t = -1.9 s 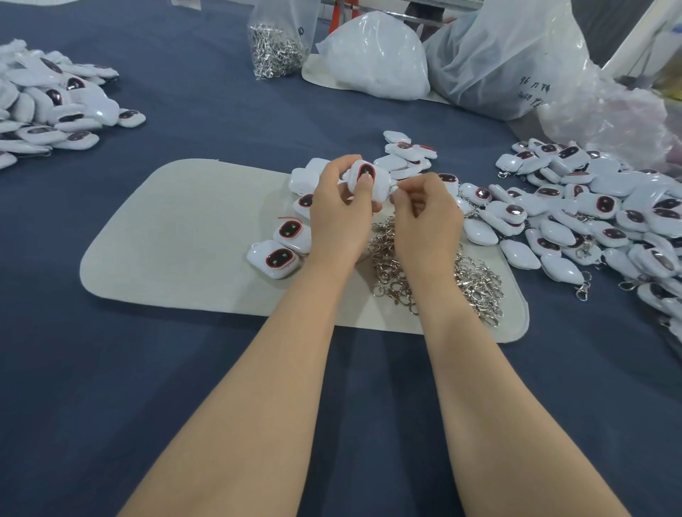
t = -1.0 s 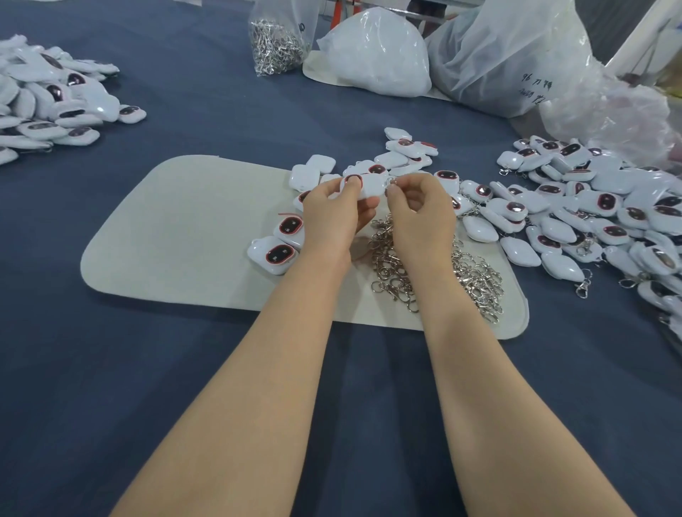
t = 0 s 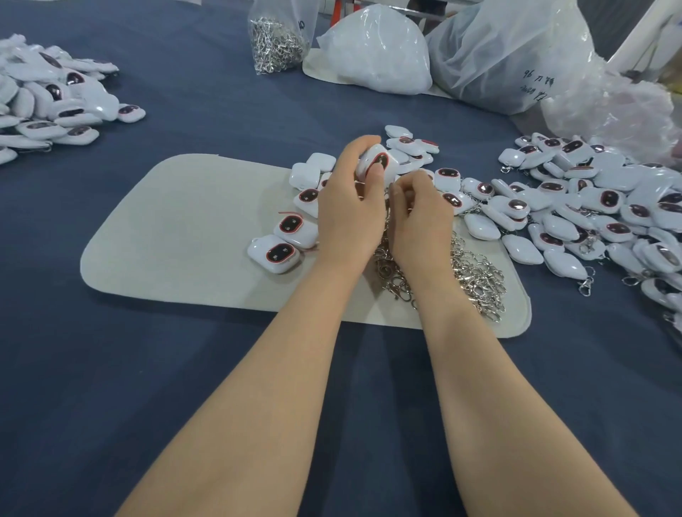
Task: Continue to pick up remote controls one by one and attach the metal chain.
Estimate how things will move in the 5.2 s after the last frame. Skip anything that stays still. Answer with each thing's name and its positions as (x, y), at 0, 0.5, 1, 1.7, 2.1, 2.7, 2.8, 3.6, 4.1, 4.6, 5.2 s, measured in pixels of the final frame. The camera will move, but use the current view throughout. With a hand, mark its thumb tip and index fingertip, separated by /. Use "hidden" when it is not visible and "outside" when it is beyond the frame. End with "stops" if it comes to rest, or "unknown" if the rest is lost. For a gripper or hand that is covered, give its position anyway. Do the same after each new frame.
white remote with red-rimmed buttons: (377, 165) (463, 150) hidden hidden hidden hidden hidden hidden hidden hidden hidden
white remote with red-rimmed buttons: (309, 200) hidden hidden (361, 190) (347, 182) (356, 184) (351, 180) (355, 180) stops
metal keychain clasp: (391, 187) (436, 174) hidden hidden hidden hidden hidden hidden hidden hidden hidden
metal keychain clasp: hidden hidden (395, 217) (406, 192) (397, 174) (390, 180) (389, 181) (376, 184) (381, 187) (384, 186) (379, 183)
left hand: (375, 159)/(377, 140) (343, 164)/(335, 144) (342, 207)/(331, 197) (361, 181)/(367, 183) (358, 176)/(358, 167) (383, 188)/(380, 178) (378, 187)/(375, 177) (373, 179)/(370, 176) (371, 180)/(375, 187) (377, 182)/(379, 185) (370, 180)/(372, 194)
right hand: (397, 185)/(391, 196) (445, 170)/(448, 173) (382, 211)/(386, 197) (414, 183)/(411, 181) (405, 174)/(400, 180) (407, 179)/(402, 166) (406, 179)/(399, 168) (381, 182)/(376, 179) (387, 182)/(380, 178) stops

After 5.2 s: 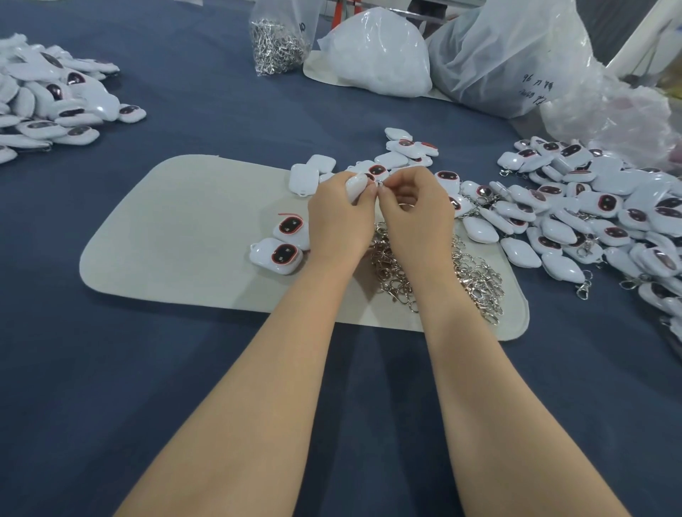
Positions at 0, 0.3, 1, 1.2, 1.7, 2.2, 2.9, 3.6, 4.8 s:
white remote with red-rimmed buttons: (356, 187) (361, 186) (361, 188) (358, 190) (365, 182) (372, 192) (365, 192) (366, 189) (365, 175)
metal keychain clasp: (378, 185) (379, 184) (378, 190) (377, 191) (386, 193) (395, 194) (386, 201) (387, 194) (385, 190)
left hand: (369, 182)/(371, 196) (369, 184)/(366, 202) (365, 186)/(362, 205) (364, 191)/(363, 208) (359, 166)/(373, 180) (375, 186)/(385, 166) (374, 189)/(370, 174) (373, 185)/(370, 169) (371, 174)/(366, 154)
right hand: (383, 186)/(383, 182) (381, 188)/(385, 183) (380, 194)/(382, 188) (380, 196)/(380, 192) (404, 195)/(403, 189) (403, 194)/(401, 189) (396, 196)/(393, 193) (397, 192)/(392, 188) (391, 191)/(386, 184)

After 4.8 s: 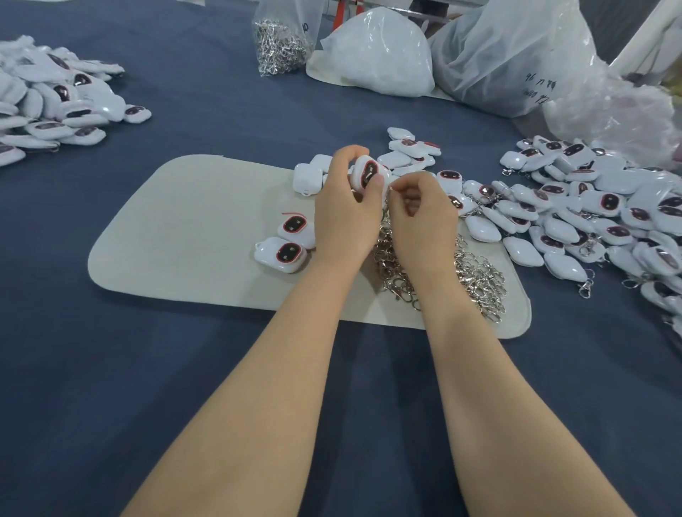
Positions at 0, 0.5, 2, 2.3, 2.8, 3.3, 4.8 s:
left hand: (375, 174)/(370, 154) (362, 180)/(358, 183) (362, 181)/(365, 180) (360, 185)/(370, 181) (372, 167)/(373, 147) (365, 167)/(362, 152) (368, 170)/(367, 146)

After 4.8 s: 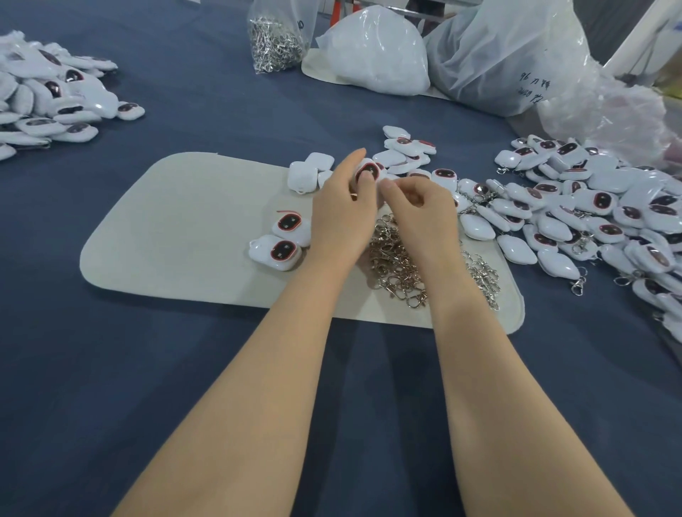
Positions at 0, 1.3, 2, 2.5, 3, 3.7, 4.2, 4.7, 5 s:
white remote with red-rimmed buttons: (369, 174) (534, 236) stops
white remote with red-rimmed buttons: (275, 252) (282, 243) (336, 222) (381, 183) (357, 176) (375, 175) (379, 190) (351, 192) (344, 181)
metal keychain clasp: hidden hidden hidden hidden hidden hidden hidden (380, 220) (391, 198)
left hand: (363, 168)/(361, 144) (336, 193)/(324, 185) (284, 171)/(304, 163) (364, 170)/(361, 184) (353, 177)/(341, 163) (362, 182)/(364, 168) (377, 180)/(377, 172) (339, 190)/(343, 192) (353, 176)/(349, 177)
right hand: (382, 179)/(376, 192) (377, 203)/(362, 194) (326, 221)/(332, 206) (364, 187)/(388, 172) (374, 188)/(368, 169) (379, 179)/(379, 177) (395, 172)/(379, 183) (383, 219)/(387, 215) (404, 194)/(392, 201)

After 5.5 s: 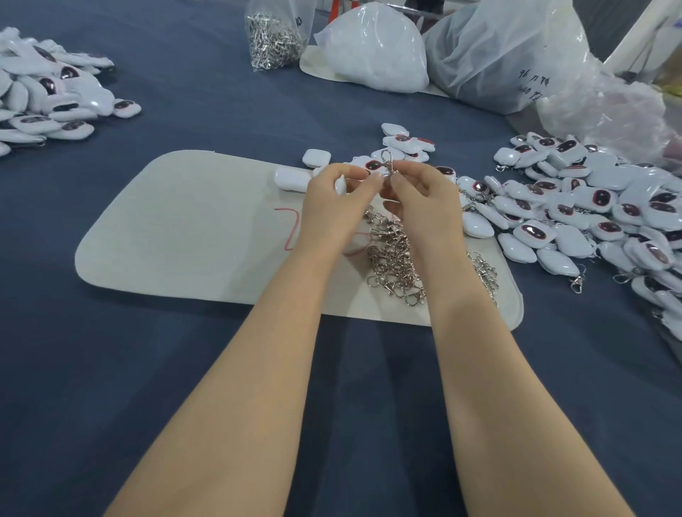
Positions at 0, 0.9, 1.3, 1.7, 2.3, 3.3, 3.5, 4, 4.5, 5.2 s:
white remote with red-rimmed buttons: (341, 185) (353, 194) (347, 190) (341, 185) (350, 190) stops
metal keychain clasp: (387, 165) (367, 184) (373, 193) (365, 190) (375, 181) (370, 184) (377, 190) (371, 188) stops
left hand: (380, 172)/(371, 173) (365, 185)/(370, 184) (361, 181)/(365, 179) (356, 176)/(366, 172) (373, 174)/(369, 191) (362, 180)/(368, 182) (369, 179)/(373, 187) (359, 182)/(368, 186) (358, 181)/(370, 183) (360, 180)/(367, 178)
right hand: (395, 179)/(389, 165) (370, 180)/(366, 181) (390, 189)/(392, 172) (370, 190)/(364, 183) (386, 184)/(374, 180) (377, 186)/(371, 183) (384, 186)/(374, 179) (381, 189)/(375, 181) (376, 191)/(376, 185) (374, 188)/(377, 184)

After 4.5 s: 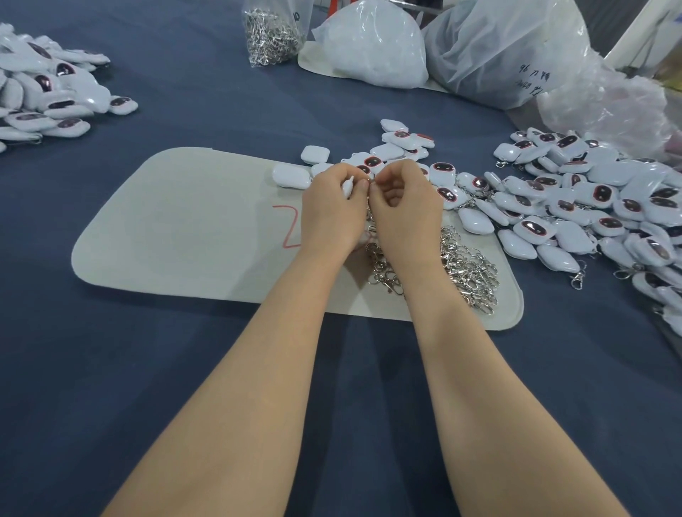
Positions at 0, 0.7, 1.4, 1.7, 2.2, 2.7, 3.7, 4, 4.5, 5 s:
white remote with red-rimmed buttons: (347, 188) (347, 185) (351, 189) (349, 187) (349, 188) (352, 189) (348, 187) (349, 186) (350, 187) (356, 177)
metal keychain clasp: (371, 183) (369, 179) (369, 174) (371, 178) (370, 178) (375, 178) (372, 177) (372, 176) (371, 184) (384, 189)
right hand: (376, 188)/(375, 181) (373, 185)/(376, 180) (379, 184)/(368, 174) (378, 184)/(374, 177) (376, 180)/(373, 180) (382, 183)/(381, 175) (377, 180)/(380, 174) (376, 181)/(378, 174) (375, 187)/(374, 181) (392, 189)/(392, 183)

